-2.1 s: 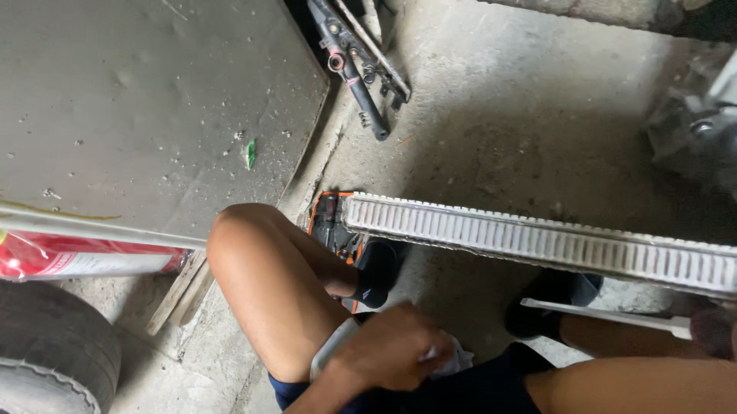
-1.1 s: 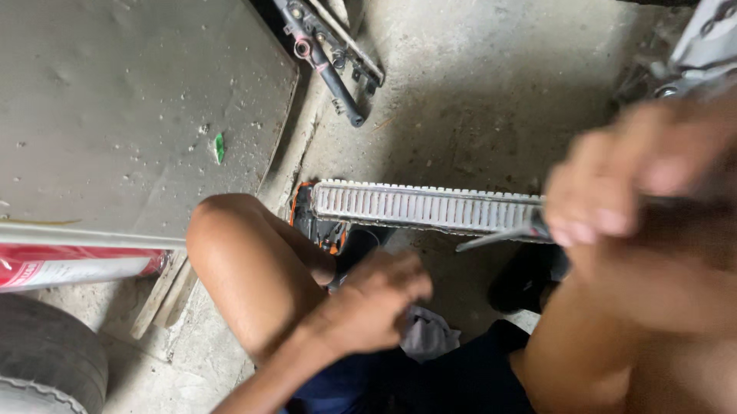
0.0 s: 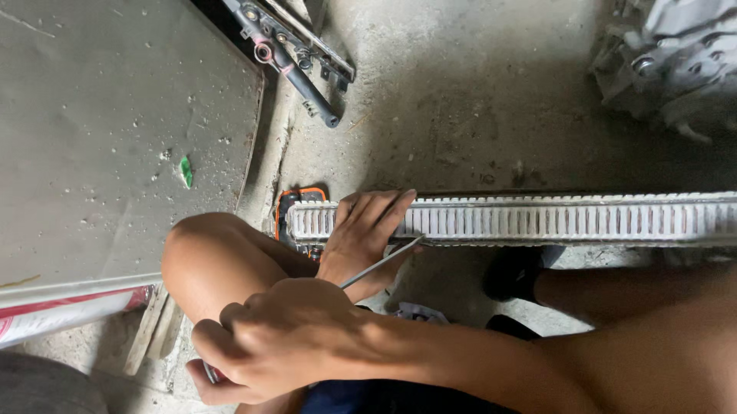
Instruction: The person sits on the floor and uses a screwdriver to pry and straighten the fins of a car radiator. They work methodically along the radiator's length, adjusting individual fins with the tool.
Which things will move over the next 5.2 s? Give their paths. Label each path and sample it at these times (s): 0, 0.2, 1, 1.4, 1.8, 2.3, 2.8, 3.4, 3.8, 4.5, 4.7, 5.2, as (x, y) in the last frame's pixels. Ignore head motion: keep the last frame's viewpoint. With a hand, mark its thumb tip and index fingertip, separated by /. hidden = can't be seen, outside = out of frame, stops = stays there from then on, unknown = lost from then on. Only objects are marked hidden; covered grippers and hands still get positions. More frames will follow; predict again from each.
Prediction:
red and black flathead screwdriver: (343, 285) (349, 285) (484, 165) (490, 124) (461, 108) (491, 118) (450, 112) (461, 153) (552, 195) (451, 112) (447, 101) (420, 97)
car radiator core: (518, 221) (516, 222) (588, 236) (490, 234) (482, 237) (480, 233) (480, 236) (598, 234) (454, 230) (485, 235) (480, 238) (474, 241)
left hand: (417, 253)/(411, 194) (420, 256)/(414, 196) (423, 241)/(437, 232) (443, 244)/(437, 227) (435, 241)/(435, 227) (442, 232)/(439, 220) (444, 253)/(439, 234) (447, 237)/(438, 211) (394, 220)/(415, 194) (437, 246)/(434, 220) (442, 246)/(434, 223) (433, 241)/(441, 216)
right hand: (218, 379)/(257, 344) (211, 382)/(248, 341) (494, 124)/(474, 160) (527, 38)/(471, 117) (495, 27)/(455, 101) (533, 10)/(461, 96) (480, 23)/(444, 100) (476, 117)/(438, 153) (633, 124)/(545, 179) (483, 15)/(448, 98) outside/(441, 91) outside/(418, 90)

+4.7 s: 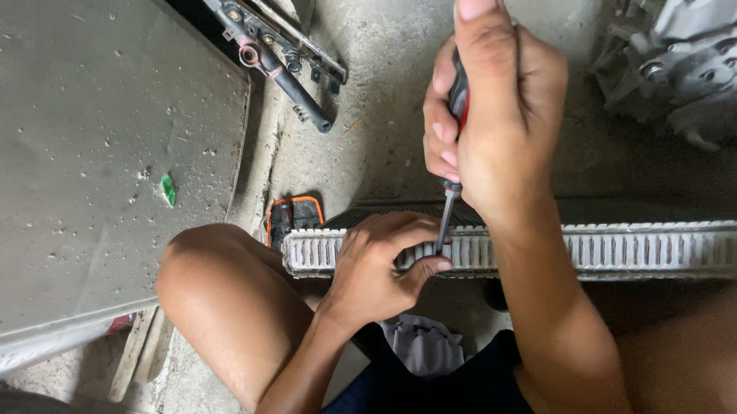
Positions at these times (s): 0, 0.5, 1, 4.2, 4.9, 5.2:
red and black flathead screwdriver: (458, 121) (429, 118) (460, 68) hidden (448, 140) (685, 234)
car radiator core: (484, 251) (477, 252) (551, 251) (476, 240) stops
left hand: (446, 264)/(437, 239) (436, 257)/(444, 231) (419, 243)/(426, 232) (366, 292)/(370, 288) (382, 318)/(397, 325) (555, 340)/(561, 347)
right hand: (483, 9)/(450, 108) (453, 10)/(425, 107) (419, 60)/(409, 134) (692, 114)/(698, 107) (577, 288)/(542, 247) (592, 280)/(592, 274)

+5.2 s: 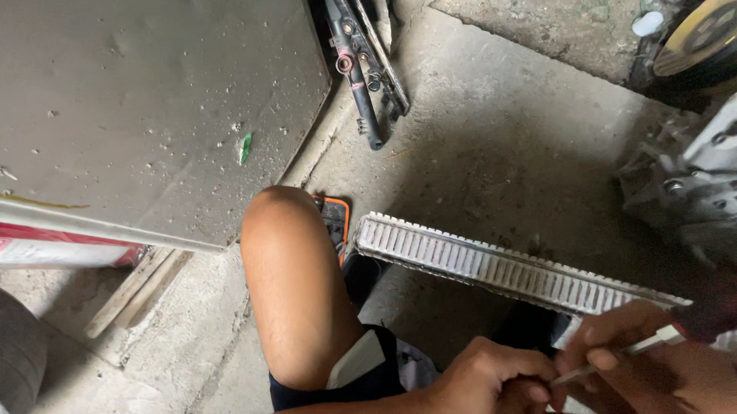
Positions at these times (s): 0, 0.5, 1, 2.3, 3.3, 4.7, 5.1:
red and black flathead screwdriver: (679, 330) (645, 255) (471, 82) hidden hidden (497, 88) (512, 99)
left hand: (552, 391)/(553, 401) (427, 167)/(437, 164) (513, 72)/(534, 35) (571, 71)/(575, 102) (499, 159)/(496, 166) (542, 98)/(551, 74) (542, 109)/(548, 71)
right hand: (581, 354)/(580, 350) (575, 284)/(586, 269) (416, 213)/(422, 197) (410, 249)/(419, 234) (436, 246)/(439, 232) (407, 252)/(411, 243) (423, 246)/(423, 236)

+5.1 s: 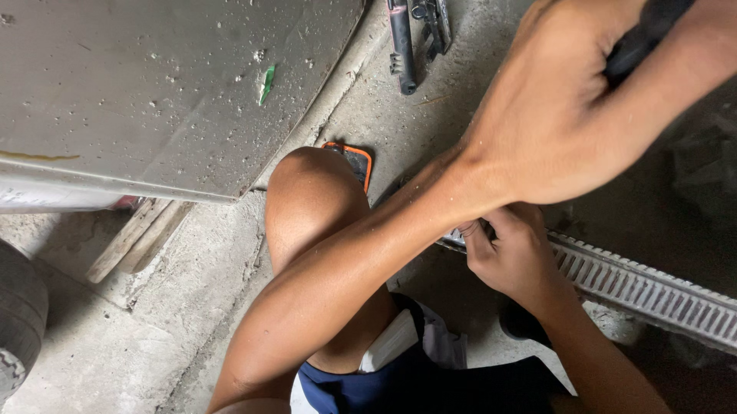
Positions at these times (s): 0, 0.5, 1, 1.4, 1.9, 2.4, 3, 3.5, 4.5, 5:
red and black flathead screwdriver: (631, 52) (630, 123) (605, 109) (604, 62) (633, 122) (665, 172) (609, 151) (594, 143) (552, 275) (655, 161)
car radiator core: (599, 276) (599, 276) (599, 276) (599, 276) (599, 276) (611, 280) (592, 273) (597, 269) (599, 248) (652, 283)
left hand: (703, 75)/(722, 18) (685, 153)/(717, 54) (726, 109)/(683, 57) (735, 48)/(726, 40) (651, 78)/(659, 66) (423, 226)/(422, 212) (424, 219)/(423, 205) (453, 258)/(459, 177) (464, 243)/(464, 184) (467, 248)/(464, 187)
right hand: (461, 216)/(462, 204) (472, 214)/(476, 195) (467, 211)/(467, 191) (455, 203)/(465, 179) (495, 196)/(510, 171) (523, 179)/(543, 171) (471, 195)/(494, 181) (463, 205)/(488, 190) (462, 224)/(470, 227) (509, 177)/(539, 175)

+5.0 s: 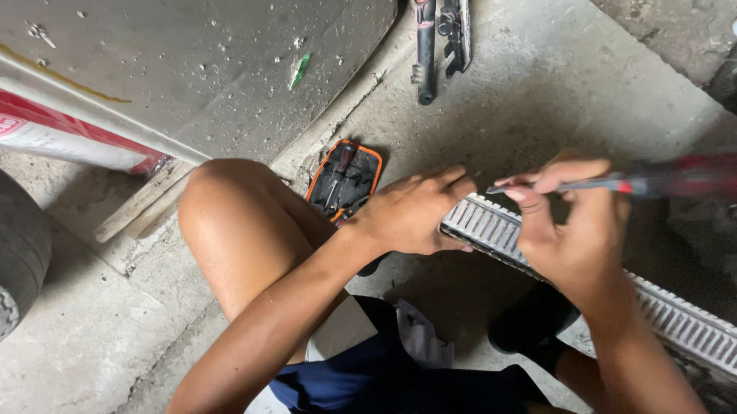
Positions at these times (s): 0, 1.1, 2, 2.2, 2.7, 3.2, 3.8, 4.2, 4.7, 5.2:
red and black flathead screwdriver: (651, 182) (607, 233) (600, 238) (612, 204) (645, 166) (700, 190) (669, 177) (635, 170) (628, 175) (616, 178)
car radiator core: (639, 301) (625, 294) (619, 288) (617, 287) (624, 293) stops
left hand: (465, 253)/(469, 195) (470, 266)/(484, 196) (471, 261)/(485, 195) (471, 260)/(485, 193) (466, 266)/(478, 204) (451, 260)/(449, 225) (448, 257)/(440, 224) (455, 253)/(447, 222) (428, 385)/(431, 382) (427, 398)/(430, 391)
right hand: (515, 186)/(543, 186) (495, 220)/(511, 219) (492, 227)/(504, 226) (497, 209)/(510, 212) (525, 179)/(554, 179) (556, 189)/(599, 189) (519, 182)/(560, 184) (500, 179)/(536, 182) (489, 209)/(518, 200) (490, 214)/(514, 211)

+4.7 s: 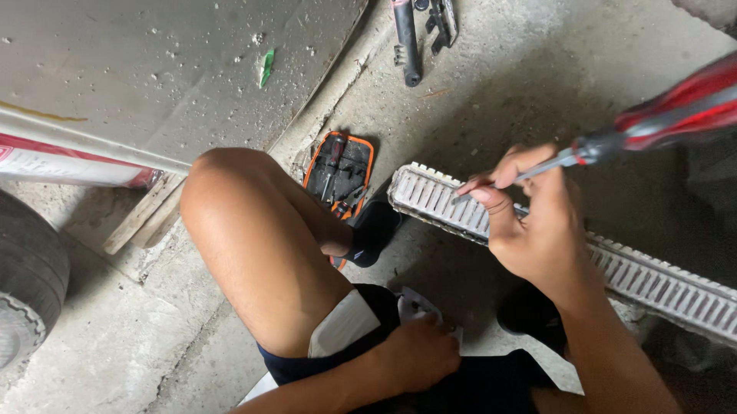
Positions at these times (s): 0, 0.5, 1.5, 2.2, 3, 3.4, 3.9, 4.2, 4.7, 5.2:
red and black flathead screwdriver: (616, 138) (605, 142) (610, 125) (634, 131) (625, 157) (615, 199) (621, 190) (621, 167) (630, 171) (662, 228)
car radiator core: (610, 267) (610, 267) (610, 267) (610, 267) (610, 267) (610, 267) (610, 267) (610, 267) (606, 272) (641, 282)
left hand: (440, 369)/(443, 366) (441, 381)/(444, 375) (446, 388)/(454, 381) (446, 394)/(459, 382) (447, 396)/(454, 382) (448, 395)/(452, 383) (448, 387)/(455, 373) (457, 384)/(463, 368) (442, 234)/(459, 170) (446, 238)/(465, 175)
right hand: (475, 188)/(502, 176) (478, 193)/(500, 188) (488, 173)/(510, 167) (506, 170)/(537, 169) (502, 182)/(523, 187) (499, 192)/(509, 196) (498, 187)/(513, 190) (497, 177)/(515, 179) (500, 175)/(511, 178) (515, 199)/(540, 201)

